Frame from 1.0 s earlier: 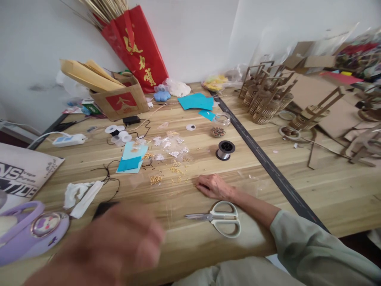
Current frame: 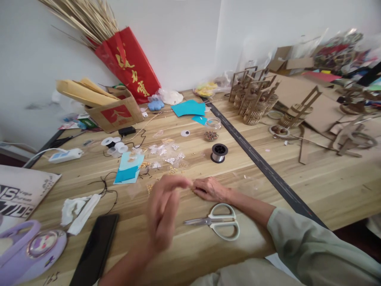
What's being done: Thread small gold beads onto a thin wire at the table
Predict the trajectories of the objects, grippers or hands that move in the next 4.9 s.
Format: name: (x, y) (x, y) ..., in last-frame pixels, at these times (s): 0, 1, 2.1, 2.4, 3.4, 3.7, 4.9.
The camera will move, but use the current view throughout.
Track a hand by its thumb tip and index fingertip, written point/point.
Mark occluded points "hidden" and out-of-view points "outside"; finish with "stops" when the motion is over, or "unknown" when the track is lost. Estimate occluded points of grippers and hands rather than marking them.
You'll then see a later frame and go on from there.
thin wire with gold beads: (184, 185) (192, 184) (197, 179) (198, 179) (194, 191) stops
left hand: (177, 186)/(180, 175) (191, 191)/(194, 192) (194, 195)/(195, 197) (194, 194)/(193, 196) (195, 191)/(194, 193) stops
right hand: (196, 191)/(196, 193) (195, 188)/(194, 189) (205, 170)/(203, 170) (209, 163)/(206, 162) (198, 192)/(198, 193) stops

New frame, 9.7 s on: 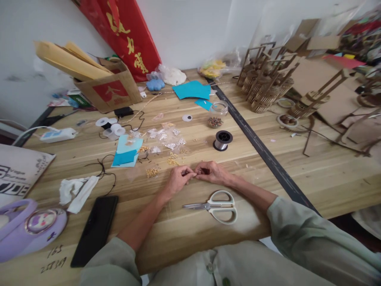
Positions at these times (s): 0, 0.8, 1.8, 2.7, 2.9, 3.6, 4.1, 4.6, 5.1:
right hand: (196, 178)/(196, 176) (196, 176)/(196, 176) (196, 174)/(196, 176) stops

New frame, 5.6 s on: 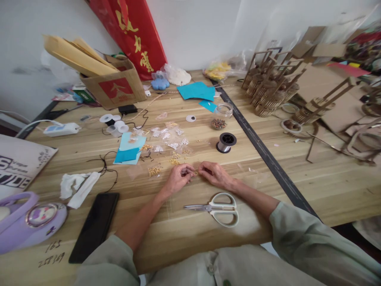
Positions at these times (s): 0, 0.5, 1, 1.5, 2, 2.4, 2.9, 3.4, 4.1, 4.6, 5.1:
right hand: (199, 172)/(200, 174) (200, 171)/(202, 173) (198, 173)/(200, 175) (202, 174)/(202, 174) (201, 170)/(202, 172) (201, 171)/(202, 173) (199, 173)/(199, 173) (210, 158)/(208, 152) (201, 171)/(198, 172) stops

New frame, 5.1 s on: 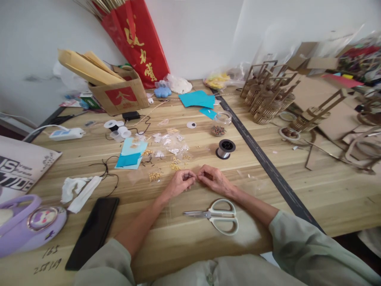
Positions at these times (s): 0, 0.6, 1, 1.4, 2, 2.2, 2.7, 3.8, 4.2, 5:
left hand: (197, 180)/(197, 181) (197, 185)/(198, 182) (198, 185)/(196, 179) (198, 184)/(198, 185) (201, 186)/(201, 189) (199, 185)/(200, 189) (200, 186)/(201, 187) (197, 183)/(199, 180) (192, 179)/(196, 177) (196, 180)/(196, 182)

